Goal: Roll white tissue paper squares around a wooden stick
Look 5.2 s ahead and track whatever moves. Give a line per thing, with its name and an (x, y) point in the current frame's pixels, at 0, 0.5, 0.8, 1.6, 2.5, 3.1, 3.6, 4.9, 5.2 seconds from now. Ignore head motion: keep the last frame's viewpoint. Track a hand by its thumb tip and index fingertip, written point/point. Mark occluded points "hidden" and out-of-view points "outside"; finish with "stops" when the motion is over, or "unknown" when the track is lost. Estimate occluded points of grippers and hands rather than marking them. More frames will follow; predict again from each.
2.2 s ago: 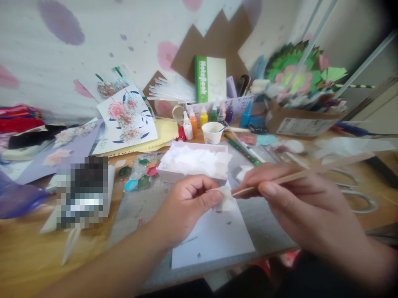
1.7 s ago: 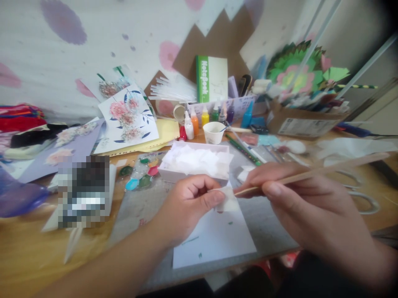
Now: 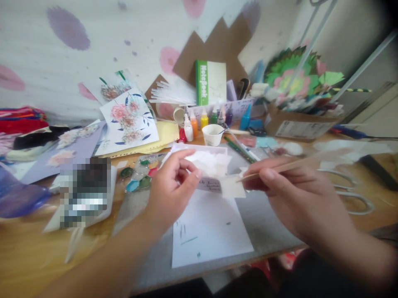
long wooden stick: (298, 163) (293, 175) (295, 180) (297, 185) (301, 187) (296, 188) (297, 184) (303, 184) (303, 185)
white tissue paper square: (233, 186) (221, 200) (222, 202) (222, 203) (222, 203) (222, 199) (223, 197) (222, 201) (221, 203)
left hand: (201, 170)/(196, 151) (226, 194)/(220, 199) (229, 197)/(221, 201) (229, 198)/(221, 203) (229, 199)/(217, 199) (229, 201)/(217, 203) (221, 191)/(217, 179) (225, 190)/(216, 200) (225, 192)/(216, 203)
right hand: (259, 173)/(255, 179) (253, 186)/(244, 189) (251, 191)/(239, 192) (249, 192)/(236, 197) (247, 193)/(238, 201) (241, 193)/(232, 199) (249, 191)/(236, 198) (252, 192)/(237, 200) (255, 193)/(238, 201)

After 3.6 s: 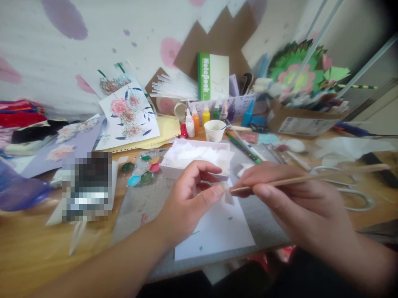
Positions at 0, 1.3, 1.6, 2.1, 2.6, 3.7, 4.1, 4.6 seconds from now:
long wooden stick: (306, 178) (313, 178) (313, 179) (315, 180) (313, 182) (291, 188) (269, 142) (254, 142)
white tissue paper square: (226, 192) (226, 195) (226, 197) (225, 198) (224, 195) (223, 181) (212, 179) (205, 188)
left hand: (224, 186)/(220, 174) (228, 185)/(219, 195) (229, 186)/(219, 197) (228, 187)/(220, 196) (229, 185)/(220, 196) (224, 187)/(221, 198) (208, 177)/(205, 190) (210, 180)/(206, 193)
right hand: (254, 186)/(241, 193) (258, 186)/(243, 194) (261, 187)/(244, 195) (261, 188)/(245, 198) (255, 193)/(241, 200) (236, 192)/(229, 197) (242, 150)/(240, 160) (234, 148)/(232, 152)

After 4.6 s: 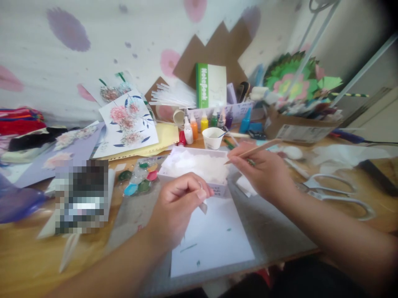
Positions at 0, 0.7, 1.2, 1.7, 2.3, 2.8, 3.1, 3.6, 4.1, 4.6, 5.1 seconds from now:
long wooden stick: (252, 151) (291, 187) (300, 190) (302, 192) (304, 198) (313, 201) (313, 198) (293, 195) (264, 149) (279, 162) (292, 185)
white tissue paper square: (203, 201) (224, 210) (227, 217) (227, 218) (227, 219) (228, 214) (229, 207) (224, 203) (215, 196) (220, 203) (219, 211)
left hand: (208, 192)/(204, 206) (225, 209)/(213, 196) (230, 212)/(217, 206) (230, 214)/(217, 208) (233, 212)/(218, 208) (231, 207)/(220, 201) (221, 201)/(218, 218) (223, 198)/(220, 213) (209, 192)/(205, 208) (220, 198)/(215, 199) (226, 208)/(210, 198)
right hand: (232, 157)/(230, 162) (252, 196)/(239, 202) (260, 203)/(243, 210) (258, 204)/(243, 213) (251, 207)/(249, 218) (250, 207)/(244, 215) (247, 202)/(240, 207) (242, 200)/(234, 206) (239, 151)/(234, 158) (247, 168)/(242, 173) (254, 197)/(240, 202)

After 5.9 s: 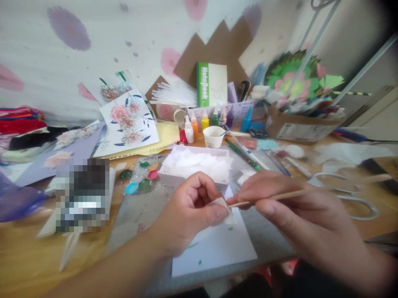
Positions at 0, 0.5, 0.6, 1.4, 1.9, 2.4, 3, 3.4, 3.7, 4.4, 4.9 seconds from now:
long wooden stick: (305, 192) (303, 193) (303, 194) (282, 179) (273, 168) (248, 145) (306, 151) (356, 155) (395, 165) (362, 191) (324, 192)
white tissue paper square: (223, 211) (223, 211) (224, 215) (223, 194) (219, 183) (216, 167) hidden hidden hidden hidden hidden
white tissue paper square: hidden hidden hidden hidden hidden hidden (173, 210) (173, 210) (173, 210) (179, 205) (229, 198)
left hand: (232, 208)/(213, 200) (232, 209)/(213, 201) (231, 205)/(213, 202) (228, 208)/(220, 204) (210, 187)/(208, 196) (181, 158)/(182, 165) (185, 185)/(193, 173) (208, 190)/(205, 181) (203, 185)/(203, 181) (178, 208)/(176, 212) (228, 205)/(218, 211)
right hand: (255, 202)/(239, 207) (254, 205)/(241, 210) (252, 204)/(242, 211) (243, 191)/(238, 200) (237, 180)/(234, 190) (227, 153)/(225, 159) (270, 151)/(265, 158) (311, 161)/(298, 166) (339, 170)/(323, 179) (322, 195)/(313, 203) (276, 206)/(267, 208)

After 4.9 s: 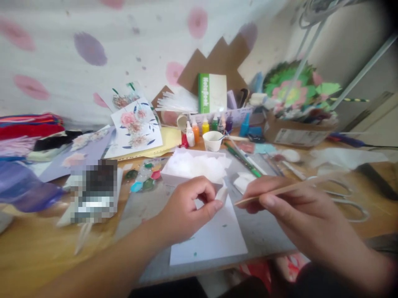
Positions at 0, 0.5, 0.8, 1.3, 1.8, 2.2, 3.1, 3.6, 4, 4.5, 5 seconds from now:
long wooden stick: (291, 187) (259, 188) (256, 181) (250, 178) (249, 178) (255, 179) (254, 180) (255, 180) (255, 181) (259, 183) (263, 181)
white tissue paper square: (221, 195) (212, 190) (213, 192) (213, 197) (214, 207) (214, 210) (213, 210) (212, 210) (212, 211) (213, 212) (214, 202)
left hand: (220, 202)/(211, 206) (211, 205)/(207, 212) (214, 206)/(209, 212) (219, 202)/(208, 193) (221, 206)/(213, 205) (219, 206)/(213, 211) (220, 206)/(212, 212) (219, 207)/(212, 213) (220, 206)/(212, 212) (220, 206)/(212, 212) (215, 202)/(210, 204)
right hand: (255, 199)/(247, 201) (227, 193)/(220, 195) (225, 190)/(220, 195) (231, 185)/(228, 195) (233, 185)/(229, 189) (238, 190)/(231, 192) (237, 190)/(230, 197) (238, 192)/(229, 197) (235, 193)/(228, 200) (233, 197)/(226, 207) (231, 192)/(226, 201)

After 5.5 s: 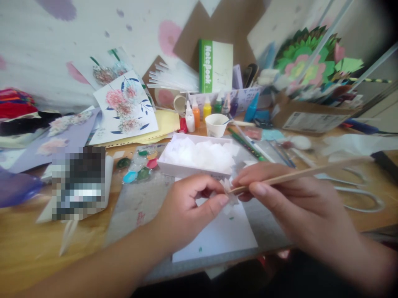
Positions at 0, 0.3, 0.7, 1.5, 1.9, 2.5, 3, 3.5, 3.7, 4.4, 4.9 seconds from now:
long wooden stick: (298, 175) (287, 172) (255, 134) (338, 167) (324, 173) (315, 178) (299, 185) (300, 187) (295, 185) (287, 175) (268, 135)
white tissue paper square: (229, 197) (221, 197) (189, 159) (223, 188) (225, 206) (222, 204) (221, 204) (223, 205) (220, 203) (223, 192) (197, 185)
left hand: (228, 196)/(225, 201) (223, 191)/(214, 201) (187, 159)/(182, 169) (213, 191)/(220, 190) (229, 204)/(217, 203) (224, 205)/(227, 212) (219, 206)/(226, 211) (220, 206)/(225, 209) (222, 206)/(221, 203) (225, 196)/(218, 203) (200, 192)/(187, 202)
right hand: (249, 186)/(242, 193) (238, 183)/(229, 187) (233, 138)/(229, 147) (279, 179)/(261, 184) (274, 185)/(255, 193) (264, 193)/(250, 197) (249, 198)/(237, 207) (250, 197)/(241, 209) (248, 195)/(240, 204) (246, 187)/(237, 193) (242, 138)/(238, 148)

